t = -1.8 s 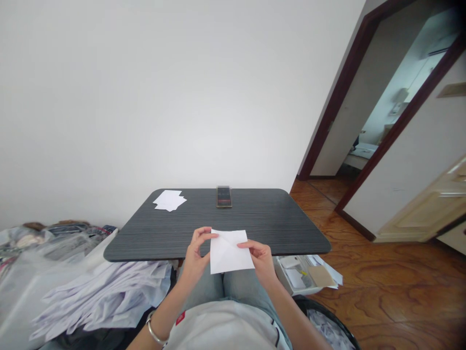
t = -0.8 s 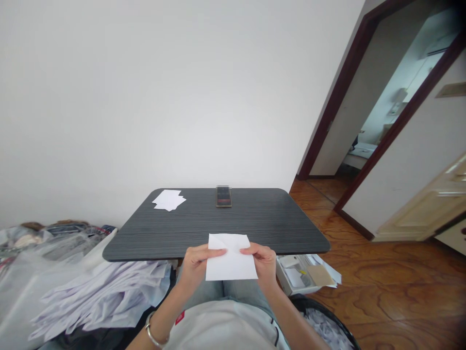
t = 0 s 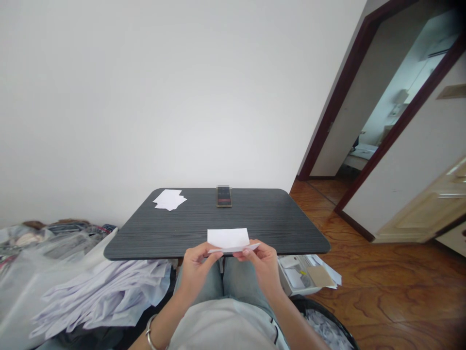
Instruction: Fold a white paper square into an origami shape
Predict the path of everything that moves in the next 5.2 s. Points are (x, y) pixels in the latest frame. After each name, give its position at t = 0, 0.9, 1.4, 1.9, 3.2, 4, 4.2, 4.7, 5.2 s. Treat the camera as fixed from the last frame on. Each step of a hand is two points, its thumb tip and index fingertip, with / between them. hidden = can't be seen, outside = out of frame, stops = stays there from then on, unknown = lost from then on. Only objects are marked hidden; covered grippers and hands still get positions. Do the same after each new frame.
left hand: (220, 251)/(224, 253) (227, 245)/(225, 243) (228, 246)/(226, 238) (228, 247)/(224, 241) (232, 248)/(219, 243) (229, 244)/(218, 222) (230, 244)/(218, 222) (230, 246)/(218, 222) (228, 247)/(218, 228)
right hand: (241, 249)/(240, 251) (242, 244)/(240, 248) (241, 244)/(241, 250) (241, 244)/(241, 250) (238, 245)/(241, 250) (239, 245)/(245, 252) (240, 245)/(245, 252) (240, 245)/(245, 252) (245, 241)/(242, 240)

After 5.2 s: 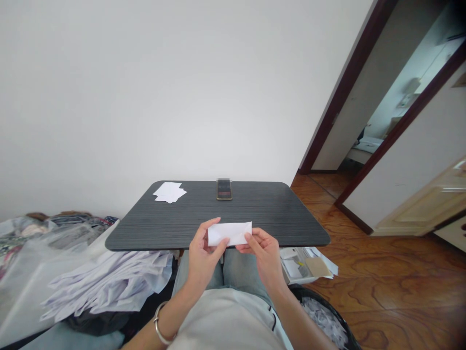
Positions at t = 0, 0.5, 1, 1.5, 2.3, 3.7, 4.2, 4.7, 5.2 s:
left hand: (228, 239)/(218, 220) (224, 234)/(215, 225) (224, 236)/(218, 229) (228, 238)/(219, 222) (233, 241)/(225, 224) (225, 237)/(221, 226) (229, 234)/(229, 232) (229, 234)/(229, 231) (223, 233)/(227, 229)

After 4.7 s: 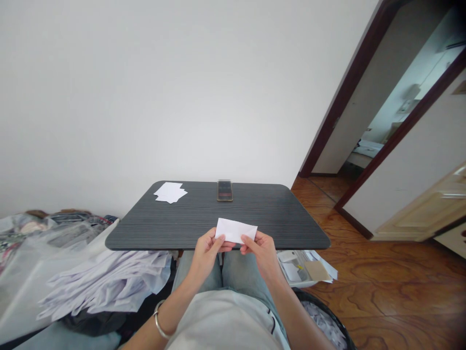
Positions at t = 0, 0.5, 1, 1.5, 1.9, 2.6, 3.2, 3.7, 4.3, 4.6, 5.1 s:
white paper square: (236, 231) (236, 231) (233, 234) (232, 236) (238, 231) (230, 236) (226, 235) (220, 231) (224, 236) (225, 236) (236, 228)
left hand: (230, 235)/(230, 232) (225, 234)/(228, 230) (228, 238)/(228, 238) (228, 244)/(225, 251) (211, 235)/(208, 243) (229, 245)/(223, 256) (225, 243)/(218, 254) (222, 239)/(217, 249) (229, 246)/(226, 249) (227, 246)/(224, 252) (211, 235)/(211, 241)
right hand: (241, 236)/(240, 237) (241, 236)/(239, 237) (239, 238)/(238, 240) (239, 239)/(238, 242) (243, 236)/(242, 239) (231, 246)/(233, 251) (239, 244)/(241, 250) (246, 237)/(243, 241) (234, 243)/(235, 251) (235, 242)/(236, 251) (243, 235)/(244, 243)

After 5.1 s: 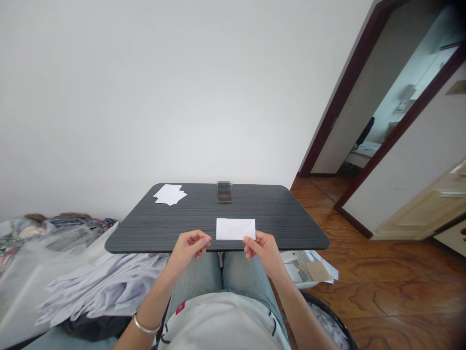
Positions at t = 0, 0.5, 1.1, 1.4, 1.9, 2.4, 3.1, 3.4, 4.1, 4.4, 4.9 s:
white paper square: (236, 229) (229, 235) (221, 231) (225, 233) (230, 237) (229, 240) (230, 247) (228, 244) (230, 239) (230, 239) (228, 244)
left hand: (211, 237)/(211, 243) (223, 238)/(222, 246) (217, 235)/(217, 242) (220, 236)/(220, 242) (224, 241)/(225, 247) (216, 234)/(224, 234) (220, 242)/(225, 232) (222, 246)/(229, 242) (218, 240)/(226, 234) (214, 240)/(224, 236) (222, 251)/(227, 248)
right hand: (243, 237)/(243, 244) (238, 243)/(239, 252) (245, 236)/(242, 240) (244, 236)/(246, 230) (245, 238)/(241, 228) (243, 239)/(241, 243) (245, 241)/(239, 246) (245, 242)/(240, 247) (235, 250)/(229, 241) (238, 246)/(234, 242) (238, 248)/(234, 247)

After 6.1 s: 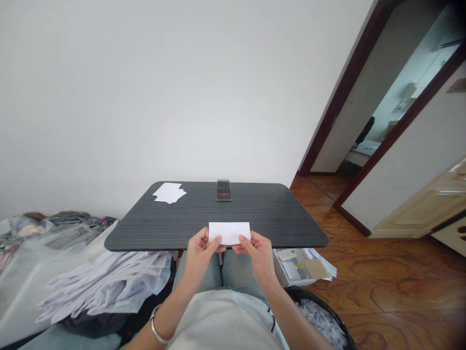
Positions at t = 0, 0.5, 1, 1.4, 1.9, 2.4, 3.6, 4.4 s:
left hand: (223, 237)/(218, 241) (228, 239)/(213, 236) (228, 240)/(213, 234) (228, 239)/(203, 216) (227, 240)/(210, 217) (227, 240)/(213, 218) (215, 235)/(208, 218) (225, 245)/(218, 224)
right hand: (239, 235)/(237, 241) (237, 235)/(235, 241) (237, 236)/(239, 243) (239, 234)/(248, 226) (239, 238)/(249, 225) (243, 236)/(242, 240) stops

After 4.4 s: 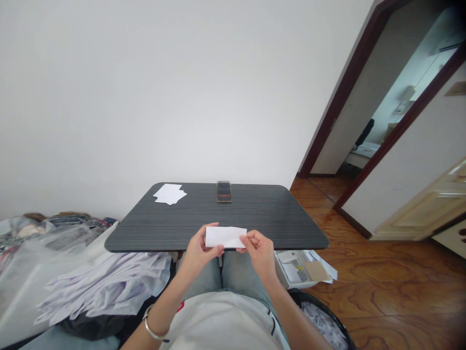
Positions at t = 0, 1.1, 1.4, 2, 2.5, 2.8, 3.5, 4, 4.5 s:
left hand: (225, 247)/(218, 225) (225, 246)/(221, 252) (225, 246)/(219, 256) (226, 246)/(223, 255) (223, 243)/(218, 254) (221, 242)/(215, 253) (227, 248)/(224, 249) (229, 250)/(227, 251) (224, 249)/(221, 255)
right hand: (241, 236)/(242, 242) (240, 237)/(241, 243) (230, 246)/(230, 249) (228, 249)/(227, 251) (236, 245)/(239, 250) (240, 244)/(241, 248) (235, 243)/(236, 252) (231, 249)/(231, 253) (233, 248)/(235, 252)

